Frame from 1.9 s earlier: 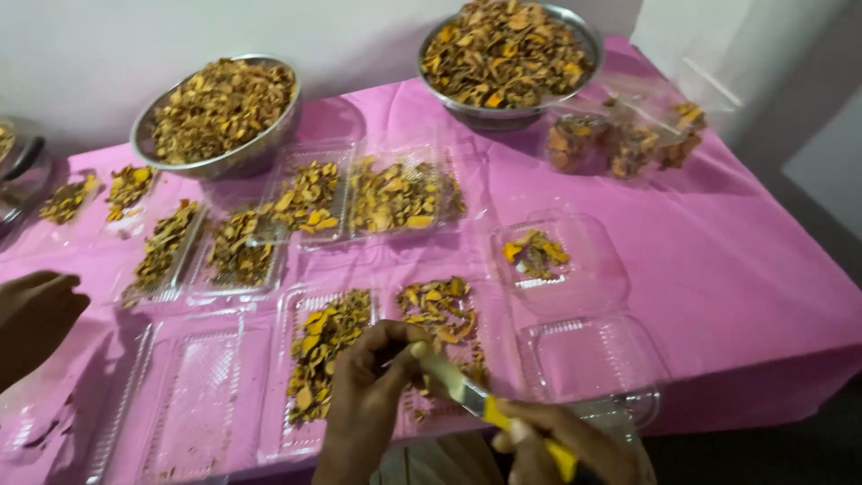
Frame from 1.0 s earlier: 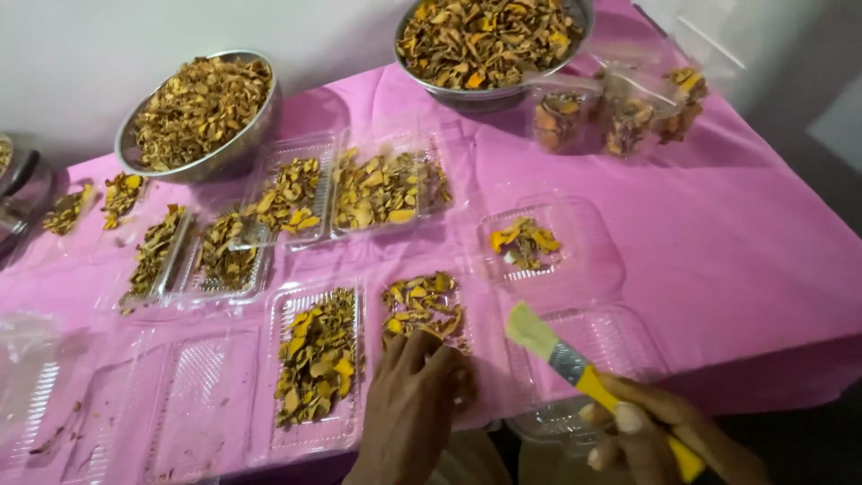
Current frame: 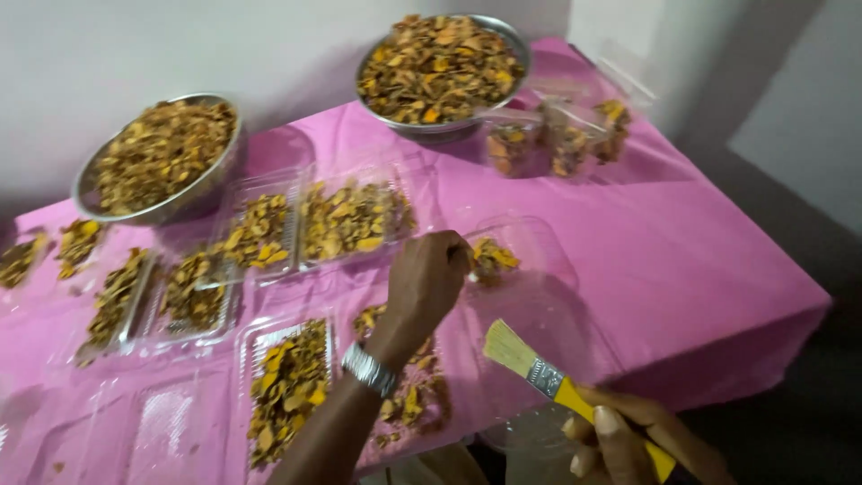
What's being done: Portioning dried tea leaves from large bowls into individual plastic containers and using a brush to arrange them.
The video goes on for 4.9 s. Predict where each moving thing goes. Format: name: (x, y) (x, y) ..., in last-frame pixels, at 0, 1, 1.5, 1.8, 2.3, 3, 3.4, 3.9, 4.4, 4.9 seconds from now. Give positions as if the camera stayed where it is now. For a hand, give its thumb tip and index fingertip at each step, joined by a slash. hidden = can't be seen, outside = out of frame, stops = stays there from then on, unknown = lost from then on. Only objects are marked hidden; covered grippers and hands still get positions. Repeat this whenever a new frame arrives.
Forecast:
yellow-handled paintbrush: (566, 392) (519, 407) (458, 441) (517, 403) (594, 387) (484, 408) (526, 412) (621, 379) (549, 393) (485, 417)
left hand: (456, 256)/(464, 277) (411, 413)/(414, 405) (388, 379)/(390, 382) (424, 332)/(422, 335) (406, 356)/(406, 366) (390, 389)/(397, 390) (419, 342)/(421, 338) (411, 332)/(415, 338) (413, 376)/(408, 375) (416, 361)/(420, 348)
right hand: (607, 413)/(580, 394) (550, 447)/(530, 408) (497, 470)/(481, 453) (545, 403)/(518, 419) (634, 413)/(607, 390) (498, 409)/(477, 426) (554, 428)/(532, 438) (675, 410)/(643, 380) (585, 415)/(558, 389) (519, 418)/(501, 434)

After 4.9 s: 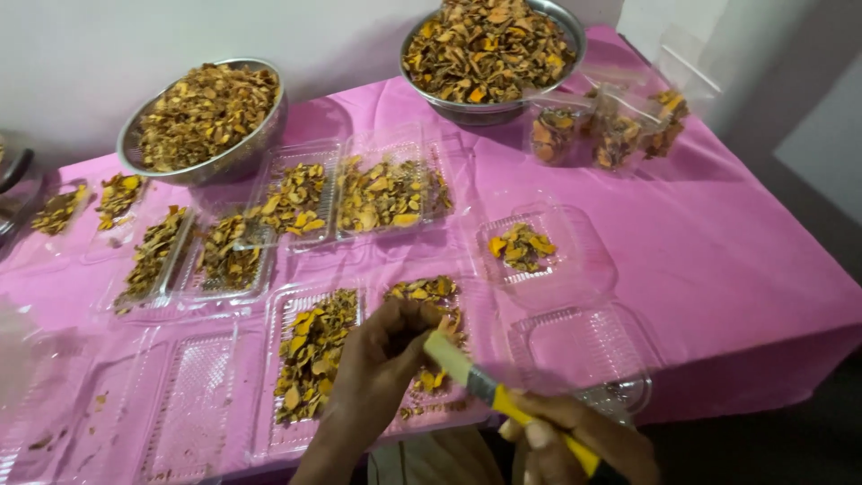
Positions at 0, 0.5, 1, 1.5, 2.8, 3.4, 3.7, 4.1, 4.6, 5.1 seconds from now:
yellow-handled paintbrush: (501, 399) (658, 370) (567, 389) (533, 393) (467, 422) (586, 369) (644, 368) (576, 371) (578, 370) (626, 369)
dried yellow-brown slice: hidden hidden hidden hidden (406, 353) (475, 278) (493, 243) hidden hidden hidden
left hand: (439, 337)/(443, 325) (452, 269)/(462, 288) (429, 379)/(436, 376) (447, 307)/(447, 306) (397, 350)/(392, 349) (460, 264)/(467, 277) (475, 251)/(483, 244) (411, 378)/(416, 364) (458, 272)/(462, 293) (407, 381)/(398, 350)
right hand: (536, 402)/(516, 417) (712, 411)/(684, 375) (591, 402)/(572, 411) (562, 391)/(543, 413) (493, 442)/(485, 430) (608, 378)/(574, 390) (688, 411)/(658, 377) (614, 401)/(589, 368) (608, 423)/(588, 372) (673, 403)/(641, 369)

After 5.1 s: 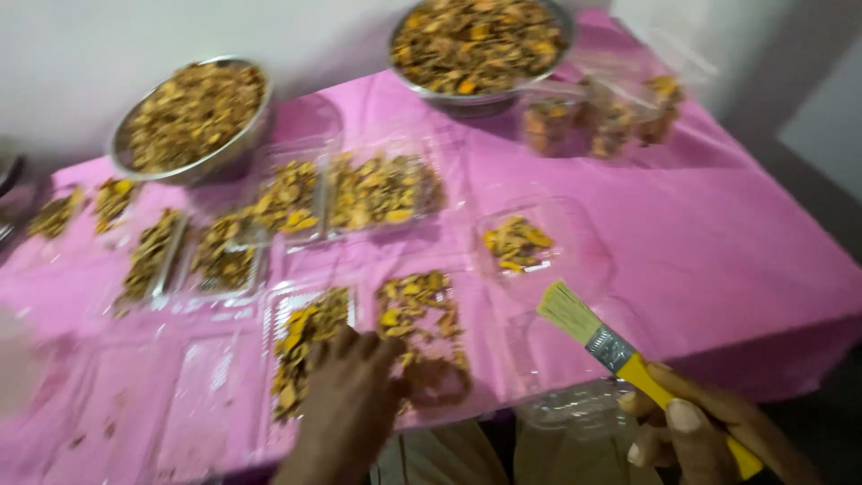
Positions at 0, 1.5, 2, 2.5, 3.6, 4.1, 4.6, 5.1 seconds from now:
yellow-handled paintbrush: (633, 369) (610, 374) (585, 378) (477, 405) (608, 374) (494, 395) (579, 347) (626, 371)
dried yellow-brown slice: hidden hidden hidden hidden hidden (411, 333) (477, 272) hidden
left hand: (410, 381)/(401, 350) (480, 246)/(487, 252) (407, 352)/(408, 337) (411, 339)/(417, 345) (437, 333)/(439, 322) (414, 356)/(411, 346) (462, 282)/(463, 292) (388, 298)/(398, 293)
right hand: (683, 405)/(650, 369) (642, 419)/(624, 380) (633, 435)/(609, 385) (509, 413)/(487, 412) (648, 435)/(625, 385) (510, 409)/(494, 423) (596, 394)/(589, 367) (666, 415)/(644, 372)

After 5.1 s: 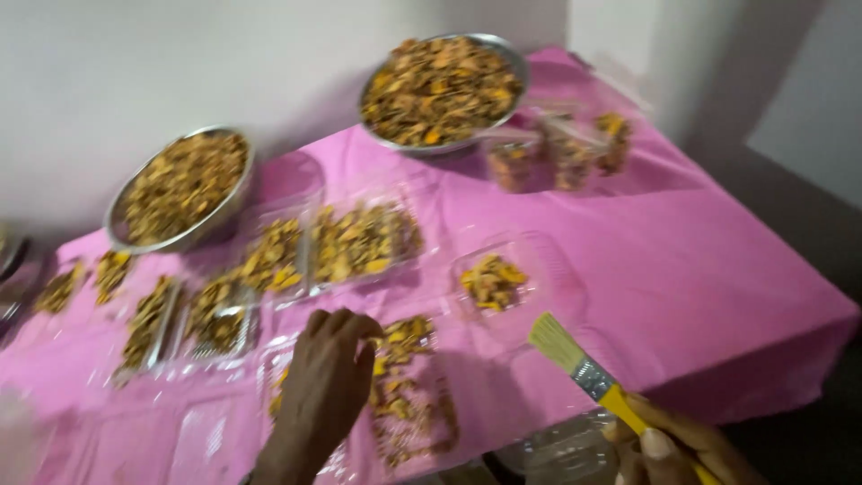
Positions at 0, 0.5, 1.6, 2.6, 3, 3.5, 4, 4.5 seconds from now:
yellow-handled paintbrush: (613, 397) (552, 417) (475, 417) (607, 393) (563, 407) (468, 434) (614, 392) (613, 392)
dried yellow-brown slice: hidden hidden hidden hidden hidden (399, 371) (490, 267) hidden
left hand: (375, 344)/(385, 338) (387, 375)/(388, 360) (383, 382)/(394, 361) (391, 370)/(394, 360) (370, 391)/(381, 385) (399, 375)/(404, 379) (478, 268)/(489, 290) (397, 381)/(404, 363)
right hand: (655, 440)/(631, 397) (590, 467)/(568, 420) (498, 454)/(483, 413) (654, 427)/(628, 392) (609, 452)/(579, 420) (487, 438)/(472, 442) (653, 438)/(630, 400) (657, 434)/(627, 402)

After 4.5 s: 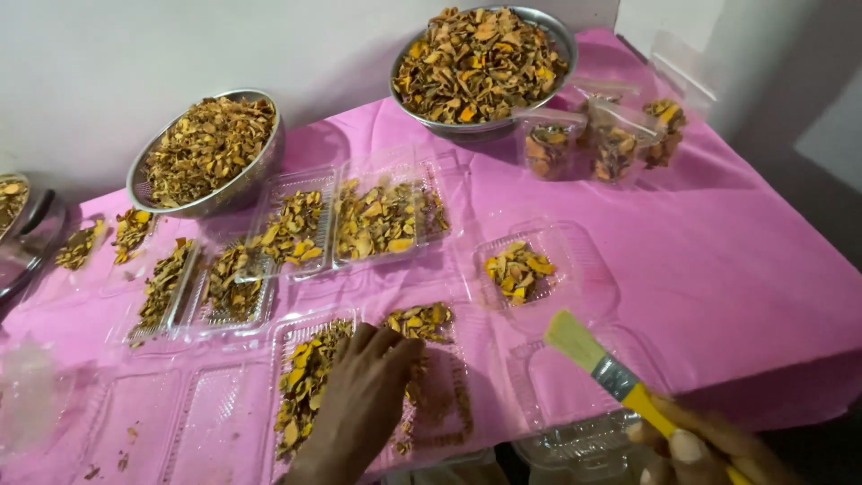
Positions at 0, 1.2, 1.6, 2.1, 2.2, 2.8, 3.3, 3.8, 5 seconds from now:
yellow-handled paintbrush: (637, 396) (491, 402) (522, 406) (665, 399) (669, 404) (604, 425) (489, 405) (487, 422) (514, 393)
left hand: (413, 367)/(421, 349) (413, 361)/(423, 355) (441, 336)/(447, 320) (433, 332)/(427, 342) (370, 381)/(410, 351) (424, 394)/(416, 370) (411, 373)/(412, 368) (427, 353)/(419, 361) (432, 351)/(431, 365)
right hand: (683, 444)/(651, 407) (510, 426)/(488, 429) (547, 410)/(518, 424) (720, 446)/(687, 403) (724, 454)/(691, 408) (619, 417)/(625, 471) (504, 405)/(488, 432) (521, 430)/(494, 413) (526, 397)/(510, 423)

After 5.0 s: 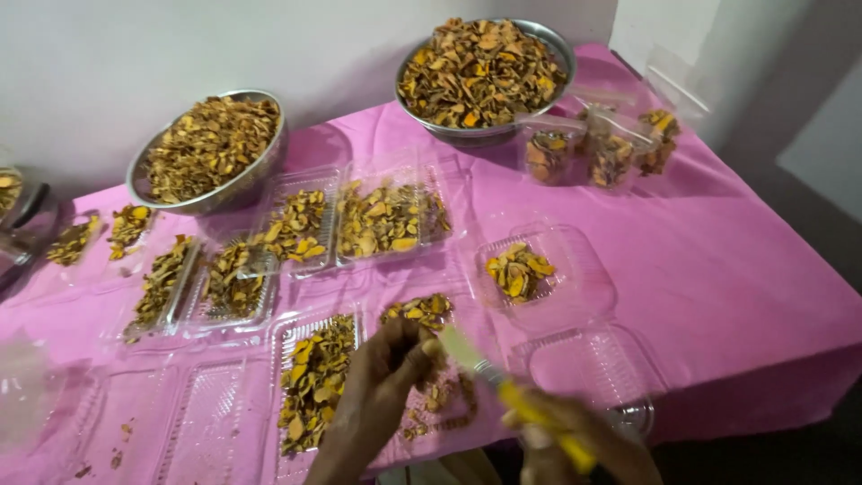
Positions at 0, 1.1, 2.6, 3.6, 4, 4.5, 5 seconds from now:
yellow-handled paintbrush: (509, 392) (551, 411) (539, 397) (511, 395) (643, 379) (586, 365) (587, 347)
dried yellow-brown slice: hidden hidden (425, 320) (444, 341) (489, 270) (508, 293) (521, 290)
left hand: (432, 347)/(430, 360) (425, 367)/(421, 366) (419, 318)/(428, 316) (431, 343)/(439, 340) (486, 272)/(492, 272) (506, 292)/(503, 289) (522, 290)/(525, 285)
right hand: (521, 395)/(505, 422) (590, 467)/(575, 417) (565, 419)/(545, 396) (546, 433)/(530, 394) (704, 408)/(654, 397) (613, 385)/(588, 364) (621, 370)/(603, 344)

